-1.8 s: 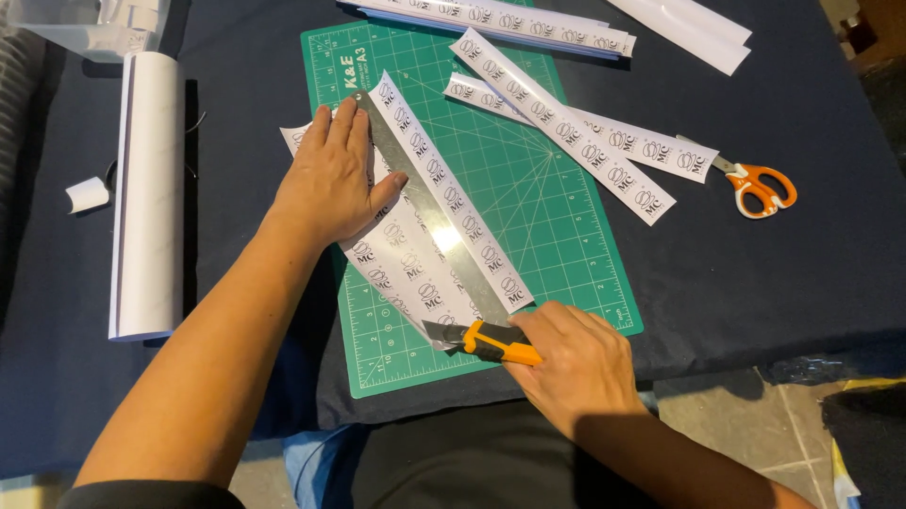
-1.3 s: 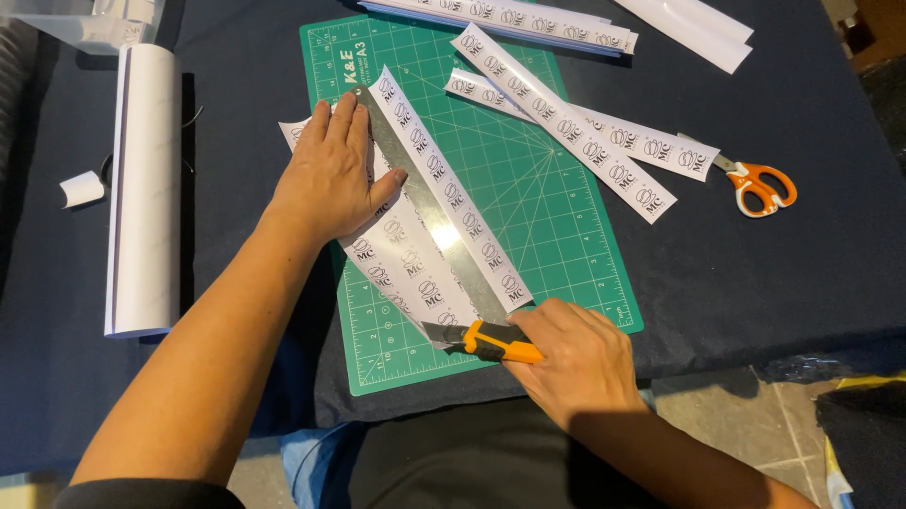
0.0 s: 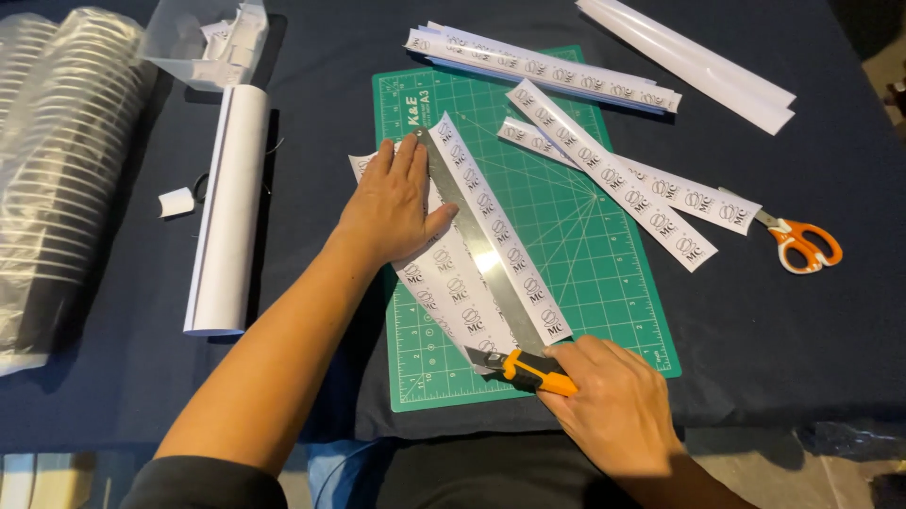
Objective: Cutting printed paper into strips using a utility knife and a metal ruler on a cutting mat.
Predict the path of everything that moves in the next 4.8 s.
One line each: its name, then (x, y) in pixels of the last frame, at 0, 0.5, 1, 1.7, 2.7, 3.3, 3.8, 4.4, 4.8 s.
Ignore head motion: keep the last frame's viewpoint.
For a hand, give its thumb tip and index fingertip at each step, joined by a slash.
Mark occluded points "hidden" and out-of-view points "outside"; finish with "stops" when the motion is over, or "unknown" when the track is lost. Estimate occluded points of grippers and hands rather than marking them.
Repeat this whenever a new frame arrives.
orange and black utility knife: (529, 370) (528, 370) (528, 372) (530, 371) (444, 149) (433, 147) (447, 172) (489, 248) (528, 307)
left hand: (458, 206)/(424, 145) (457, 205)/(423, 146) (457, 205)/(424, 146) (475, 237)/(429, 145) (444, 253)/(423, 152) (453, 241)/(422, 150) (449, 249)/(420, 152) (482, 253)/(420, 153) (481, 253)/(433, 153)
right hand: (546, 381)/(552, 360) (541, 385)/(550, 359) (543, 383)/(550, 360) (542, 382)/(551, 360) (459, 180)/(451, 141) (453, 179)/(442, 146) (467, 213)/(459, 177) (509, 296)/(494, 250) (554, 366)/(533, 298)

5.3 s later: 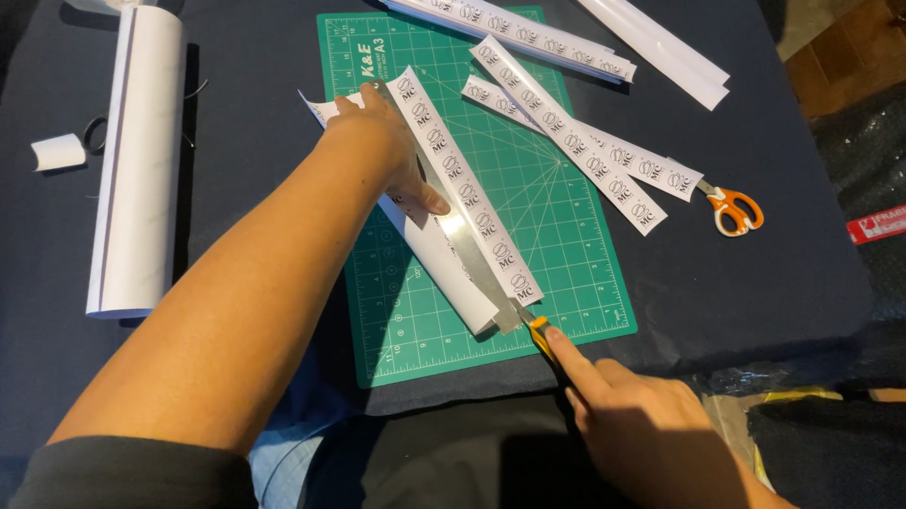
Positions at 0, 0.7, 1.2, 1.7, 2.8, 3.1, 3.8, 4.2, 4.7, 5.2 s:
orange and black utility knife: (542, 336) (549, 280) (551, 269) (419, 112) (423, 146) (470, 222) (615, 327) (544, 263) (664, 165) (517, 278)
metal ruler: (446, 209) (448, 212) (447, 214) (446, 216) (445, 216) (442, 208) (446, 208) (447, 210) (446, 208) (454, 178)
printed paper sheet: (426, 221) (430, 224) (427, 224) (428, 225) (426, 224) (423, 221) (423, 228) (406, 232) (410, 223) (431, 200)
printed paper strip: hidden hidden hidden hidden hidden hidden (470, 201) (469, 195) (562, 134) (568, 135)
left hand: (449, 220)/(393, 100) (458, 223)/(383, 109) (455, 218)/(382, 111) (449, 217)/(381, 109) (428, 199)/(381, 106) (451, 217)/(381, 108) (451, 215)/(389, 101) (445, 213)/(382, 119) (434, 249)/(390, 181) (456, 218)/(414, 149)
right hand: (581, 403)/(554, 333) (535, 304)/(561, 298) (538, 290)/(550, 265) (441, 142)/(418, 105) (448, 178)/(429, 148) (502, 265)/(470, 223) (622, 366)/(625, 330) (535, 294)/(554, 291) (641, 193)/(672, 193) (514, 299)/(525, 245)

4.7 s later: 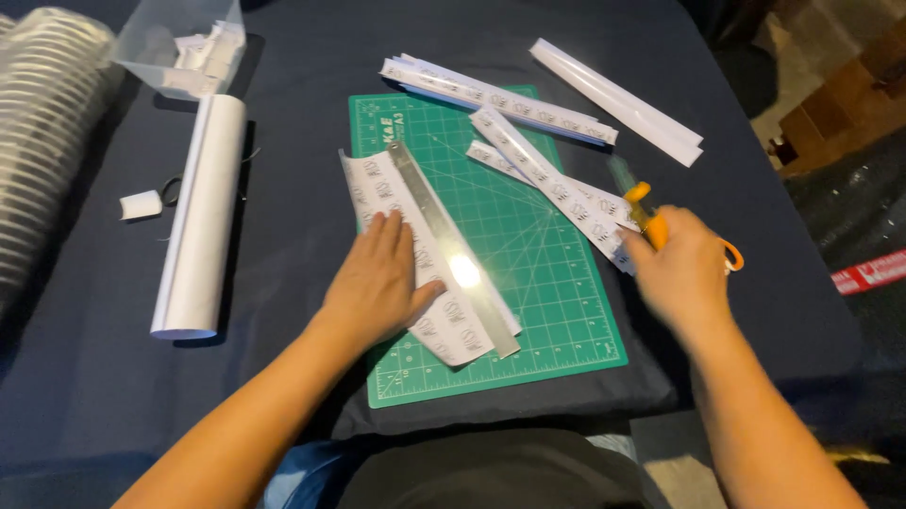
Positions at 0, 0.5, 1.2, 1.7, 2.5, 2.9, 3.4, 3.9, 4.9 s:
orange and black utility knife: (644, 213) (515, 311) (502, 332) (498, 336) (494, 338) (498, 351) stops
metal ruler: (453, 250) (460, 225) (450, 237) stops
printed paper sheet: (422, 263) (440, 243) stops
left hand: (442, 286)/(406, 228) (462, 259)/(426, 201) (431, 206)/(397, 159) stops
right hand: (625, 237)/(654, 237) (513, 331)/(522, 282) (512, 344)/(508, 301) (511, 350)/(507, 303) (509, 355)/(506, 302) (523, 355)/(519, 328) stops

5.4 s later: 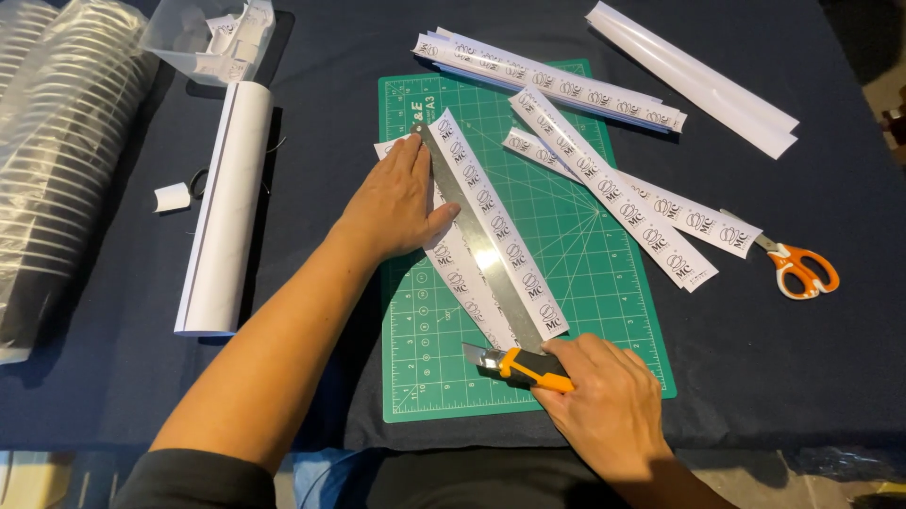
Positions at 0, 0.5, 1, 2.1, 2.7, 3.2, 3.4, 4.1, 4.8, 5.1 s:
orange and black utility knife: (527, 369) (569, 376) (492, 180) (430, 144) (444, 175) (490, 254) (509, 285) (576, 386) (574, 289) (712, 228)
printed paper sheet: (469, 245) (473, 247) (469, 248) (467, 249) (471, 251) (468, 248) (467, 248) (461, 255) (450, 262) (453, 257)
printed paper strip: hidden hidden hidden hidden hidden hidden hidden (497, 222) (487, 216) (580, 180)
left hand: (459, 207)/(434, 145) (480, 255)/(432, 150) (484, 256)/(424, 153) (462, 183)/(421, 150) (465, 212)/(417, 141) (482, 257)/(422, 153) (491, 263)/(424, 155) (482, 257)/(436, 152) (486, 250)/(422, 153) (487, 248)/(426, 156)
right hand: (548, 380)/(547, 353) (588, 394)/(560, 361) (501, 220)/(496, 161) (448, 166)/(430, 141) (470, 205)/(463, 195) (517, 294)/(499, 252) (536, 329)/(516, 286) (605, 460)/(583, 376) (564, 317)/(586, 315) (680, 255)/(693, 254)

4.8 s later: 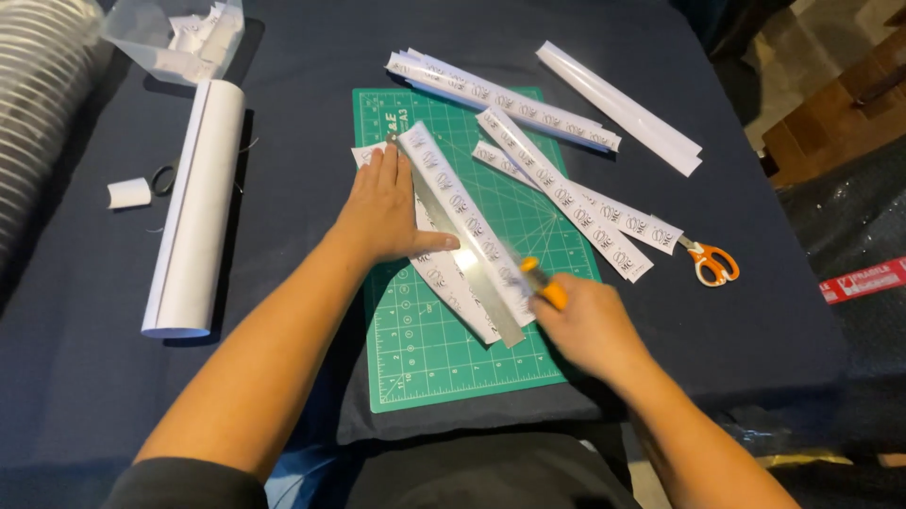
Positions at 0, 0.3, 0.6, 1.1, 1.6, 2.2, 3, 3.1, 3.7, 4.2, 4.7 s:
orange and black utility knife: (542, 283) (651, 228) (616, 259) (501, 322) (479, 331) (475, 341) (472, 344) (474, 345) (483, 369) (476, 369) (476, 369)
metal ruler: (454, 240) (456, 240) (459, 237) (450, 226) (431, 239) (426, 242) stops
printed paper sheet: (429, 260) (432, 256) (435, 254) (430, 244) stops
printed paper strip: (467, 216) (549, 185) (561, 188) stops
left hand: (465, 247)/(401, 160) (465, 246)/(404, 163) (467, 240)/(407, 161) (436, 219)/(395, 203) (420, 228)/(398, 196) (415, 225)/(380, 169) (416, 223)/(391, 163) (415, 224)/(388, 166) stops
right hand: (534, 307)/(552, 306) (628, 251)/(636, 251) (593, 270)/(615, 262) (513, 340)/(509, 296) (487, 349)/(477, 309) (488, 354)/(475, 309) (486, 361)/(475, 310) (490, 360)/(478, 315) (498, 371)/(501, 351) (481, 366)/(500, 357) (479, 368)/(501, 355)

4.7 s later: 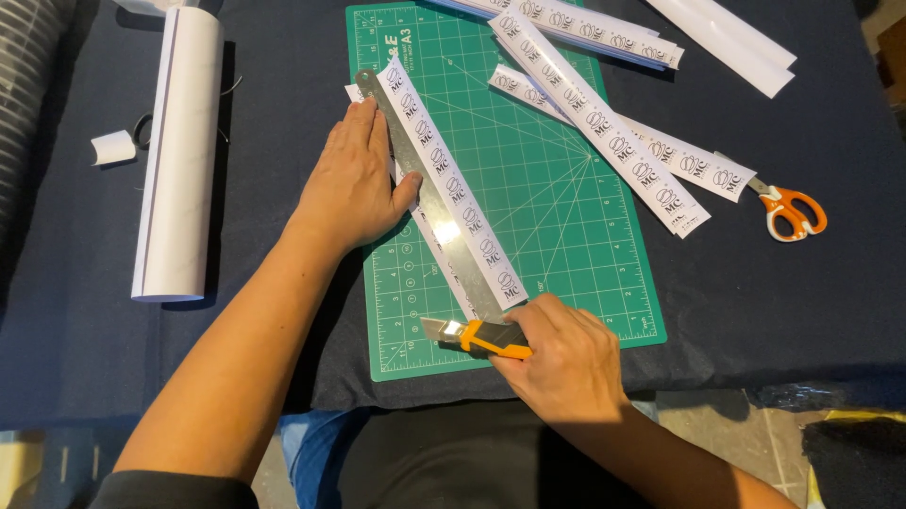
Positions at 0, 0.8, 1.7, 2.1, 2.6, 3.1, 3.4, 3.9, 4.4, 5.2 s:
orange and black utility knife: (486, 338) (485, 337) (486, 337) (486, 338) (486, 338) (485, 339) (495, 331) (448, 136) (385, 101) (380, 98)
left hand: (420, 176)/(382, 109) (418, 174)/(384, 108) (415, 176)/(398, 117) (414, 173)/(395, 125) (434, 199)/(389, 118) (447, 234)/(385, 108) (446, 233)/(384, 112) (452, 232)/(385, 115) (431, 196)/(381, 116) (455, 233)/(381, 122)
right hand: (490, 337)/(515, 324) (508, 344)/(517, 326) (504, 346)/(517, 326) (506, 348)/(515, 326) (498, 344)/(520, 328) (494, 341)/(516, 326) (508, 351)/(506, 322) (442, 173)/(433, 116) (395, 125)/(382, 92) (395, 116)/(381, 94)

